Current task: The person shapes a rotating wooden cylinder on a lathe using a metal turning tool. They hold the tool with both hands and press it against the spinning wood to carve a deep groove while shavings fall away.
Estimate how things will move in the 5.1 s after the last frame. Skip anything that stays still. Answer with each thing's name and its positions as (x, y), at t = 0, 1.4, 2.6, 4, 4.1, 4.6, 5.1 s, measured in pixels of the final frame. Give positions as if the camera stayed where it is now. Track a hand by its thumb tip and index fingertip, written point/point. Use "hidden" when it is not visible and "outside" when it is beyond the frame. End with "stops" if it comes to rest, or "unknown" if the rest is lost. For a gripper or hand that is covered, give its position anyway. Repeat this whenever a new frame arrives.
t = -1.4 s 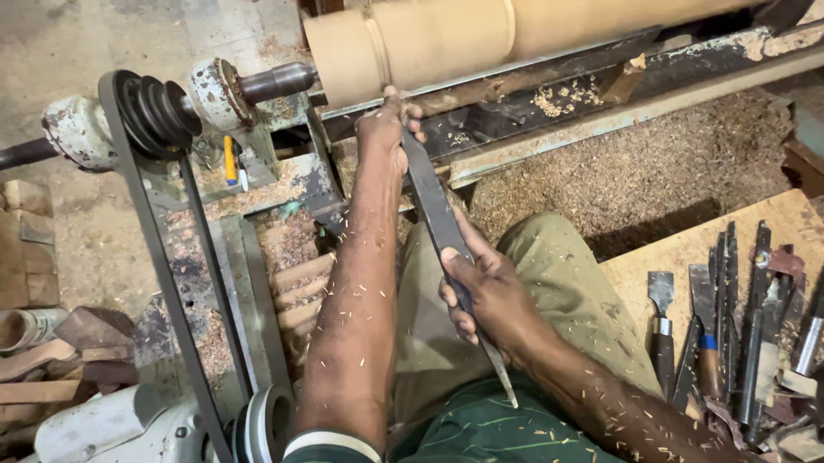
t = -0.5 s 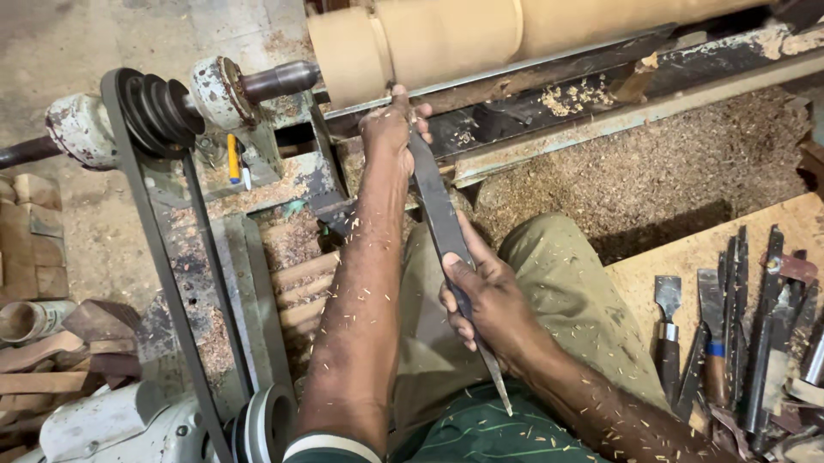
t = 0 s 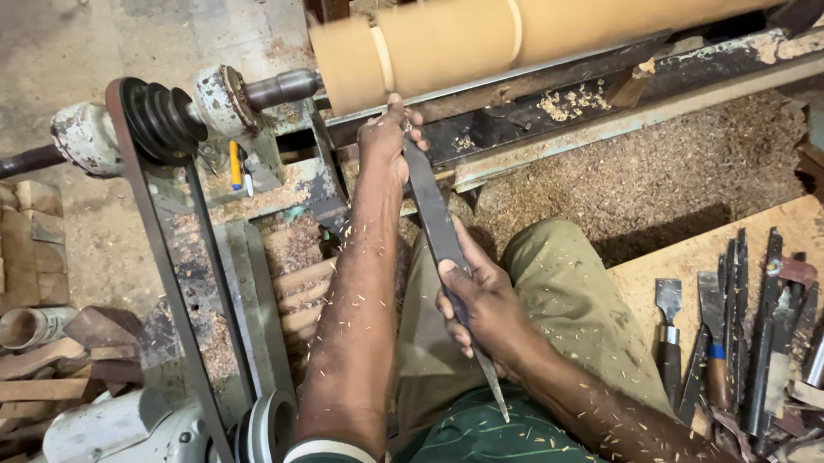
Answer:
long flat steel turning chisel: (444, 250) (451, 247) (632, 299) outside outside outside outside
left hand: (397, 94)/(405, 103) (400, 96)/(407, 104) (521, 178)/(513, 171) outside outside outside outside
right hand: (443, 269)/(454, 218) (450, 264)/(459, 211) (650, 333)/(649, 353) outside outside outside outside

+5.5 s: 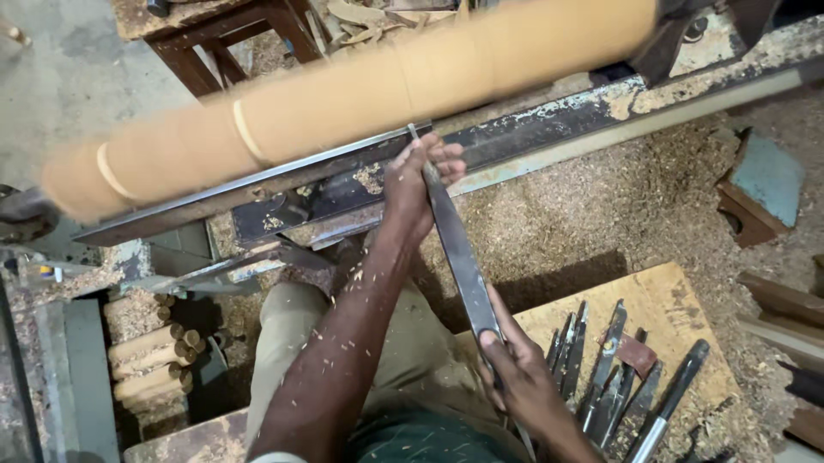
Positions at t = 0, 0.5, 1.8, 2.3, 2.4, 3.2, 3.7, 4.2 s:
long flat steel turning chisel: (470, 286) (455, 279) (448, 277) (447, 276) (447, 276) (448, 277) (440, 278) (434, 291)
left hand: (418, 140)/(440, 133) (412, 132)/(423, 134) (398, 127)/(417, 133) (394, 128)/(416, 137) (394, 128)/(415, 137) (391, 127)/(412, 135) (384, 125)/(407, 136) (390, 131)/(408, 140)
right hand: (482, 338)/(491, 284) (460, 326)/(474, 277) (450, 319)/(463, 268) (447, 322)/(462, 267) (447, 321)/(461, 268) (450, 320)/(462, 268) (441, 319)/(454, 266) (426, 334)/(444, 281)

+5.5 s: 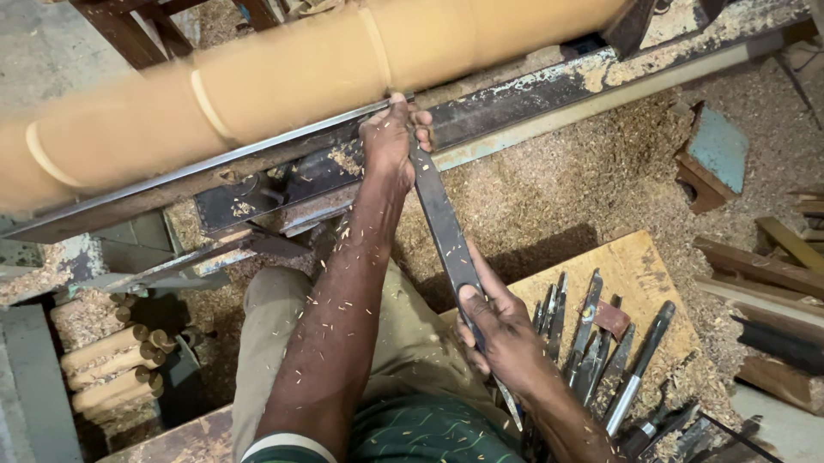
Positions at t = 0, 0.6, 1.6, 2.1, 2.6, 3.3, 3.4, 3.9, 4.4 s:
right hand: (461, 296)/(469, 242) (455, 293)/(467, 242) (443, 300)/(458, 245) (445, 300)/(458, 244) (466, 310)/(475, 252) (469, 295)/(475, 240) (468, 293)/(474, 237) (455, 305)/(467, 249) (451, 298)/(463, 242)

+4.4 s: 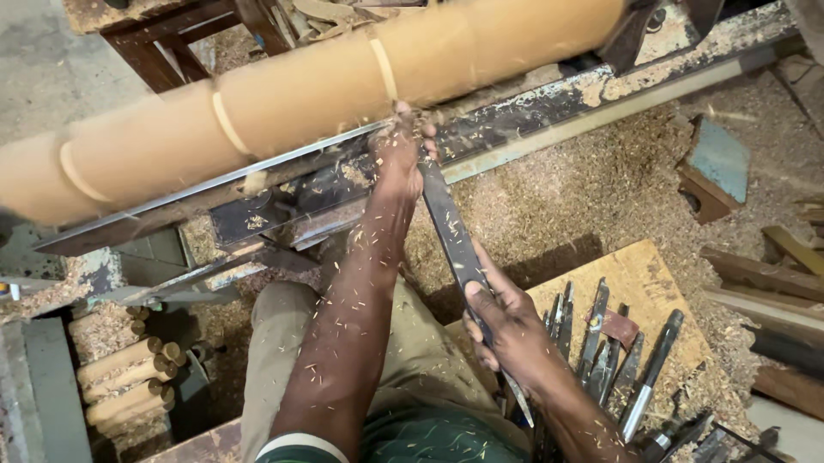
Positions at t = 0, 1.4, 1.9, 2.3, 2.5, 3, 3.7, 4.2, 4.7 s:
long flat steel turning chisel: (461, 258) (466, 252) (464, 249) (460, 251) (460, 283) (325, 326) (277, 332) (276, 331) (318, 351)
left hand: (404, 104)/(417, 114) (406, 98)/(416, 111) (406, 100)/(417, 108) (401, 105)/(416, 113) (393, 134)/(416, 141) (243, 190)/(252, 190) (208, 179)/(222, 194) (207, 177)/(222, 187) (216, 225)/(235, 223)
right hand: (467, 295)/(476, 243) (471, 280)/(477, 229) (466, 278)/(471, 232) (463, 284)/(469, 235) (458, 326)/(471, 281) (273, 402)/(297, 332) (182, 413)/(224, 340) (178, 412)/(221, 340) (293, 414)/(308, 383)

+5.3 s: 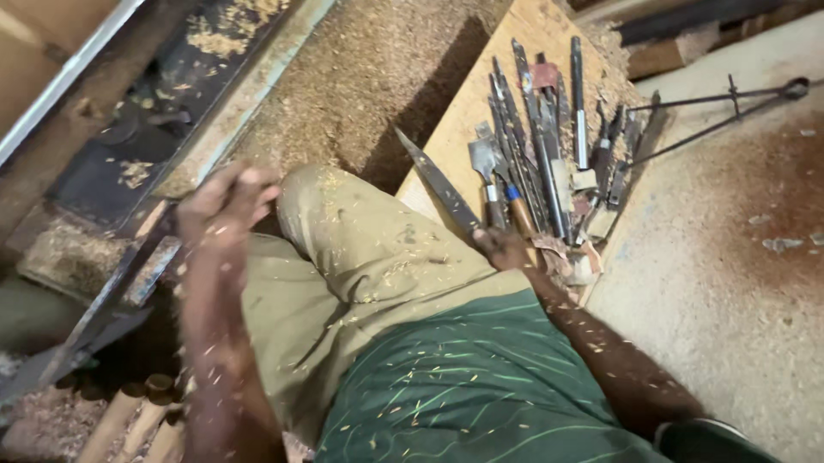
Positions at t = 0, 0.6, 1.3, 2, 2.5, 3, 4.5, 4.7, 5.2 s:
long flat steel turning chisel: (461, 212) (429, 183) stops
round steel turning gouge: (641, 152) (641, 152) (641, 152) (641, 152) (632, 139) (550, 138) (157, 355) (161, 350) (175, 334)
left hand: (258, 174)/(247, 161) (285, 258)/(276, 245) (271, 284)/(265, 278) (275, 295)/(269, 280) (308, 277)/(299, 261) (520, 139)/(514, 100) outside outside outside
right hand: (476, 232)/(480, 234) (567, 140)/(561, 142) (554, 93)/(561, 98) (581, 81)/(575, 98) (657, 90)/(660, 87) (579, 65)/(551, 66) (153, 400)/(197, 430) (159, 394)/(201, 427) (176, 375)/(213, 411)

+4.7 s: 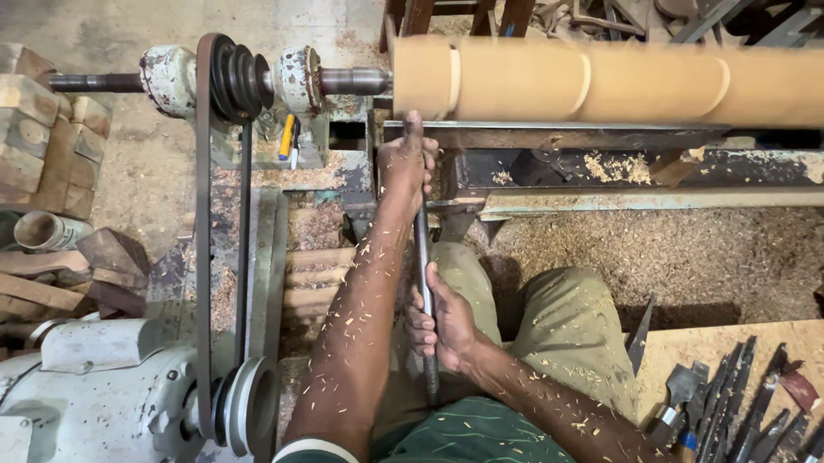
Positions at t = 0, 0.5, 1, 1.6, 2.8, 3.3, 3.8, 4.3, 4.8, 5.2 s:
round steel turning gouge: (422, 255) (436, 255) (435, 251) (420, 252) (437, 250) (418, 248) (432, 252) (445, 253) (432, 249) (415, 249)
left hand: (415, 113)/(431, 150) (442, 118)/(452, 154) (429, 117)/(444, 149) (405, 115)/(422, 148) (423, 114)/(437, 144) (404, 108)/(418, 141) (427, 110)/(434, 148) (450, 109)/(463, 146) (412, 110)/(425, 139) (400, 104)/(410, 134)
right hand: (437, 264)/(422, 305) (453, 266)/(438, 305) (450, 263)/(439, 304) (436, 261)/(426, 302) (456, 259)/(447, 300) (437, 258)/(428, 299) (451, 257)/(439, 299) (465, 259)/(452, 300) (448, 255)/(439, 297) (432, 254)/(420, 295)

